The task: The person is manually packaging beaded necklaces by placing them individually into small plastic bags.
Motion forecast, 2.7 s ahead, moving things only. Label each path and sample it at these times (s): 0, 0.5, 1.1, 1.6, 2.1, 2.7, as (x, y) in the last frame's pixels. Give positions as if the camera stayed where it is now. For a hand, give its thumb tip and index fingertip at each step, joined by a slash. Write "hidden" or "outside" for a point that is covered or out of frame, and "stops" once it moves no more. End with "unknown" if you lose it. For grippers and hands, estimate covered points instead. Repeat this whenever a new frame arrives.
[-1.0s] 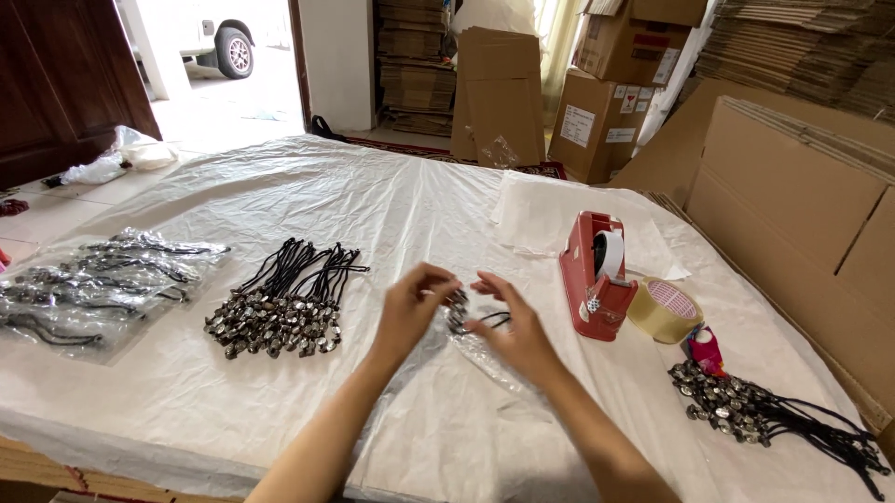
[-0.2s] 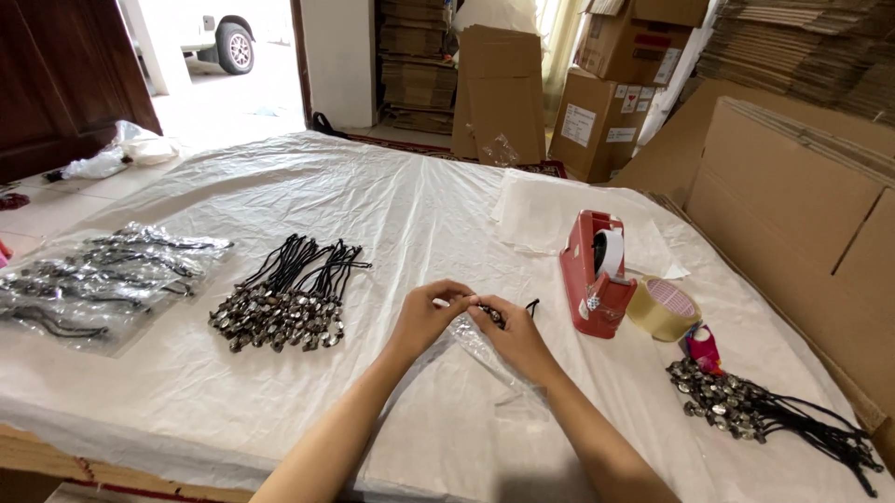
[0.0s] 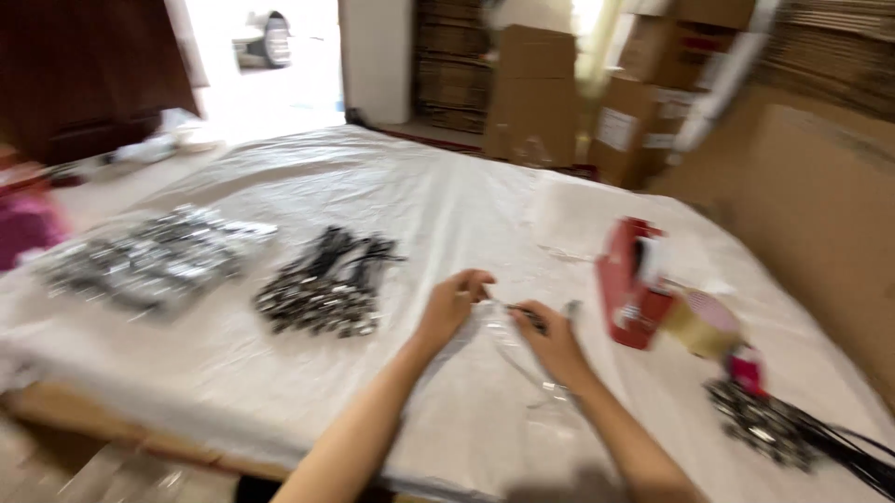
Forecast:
beaded necklace with black cord: (534, 321) (490, 313) (480, 299) (482, 339) (487, 344) (530, 348)
small clear plastic bag: (509, 344) (494, 340) (468, 327) (458, 335) (461, 333) (495, 344)
left hand: (483, 275)/(490, 278) (462, 303)/(454, 290) (458, 296)/(440, 278) (451, 302)/(441, 279) (464, 300)/(462, 285) (495, 336)/(492, 314)
right hand: (513, 311)/(507, 309) (471, 315)/(472, 309) (461, 298)/(459, 296) (469, 348)/(459, 339) (467, 356)/(469, 345) (511, 353)/(513, 362)

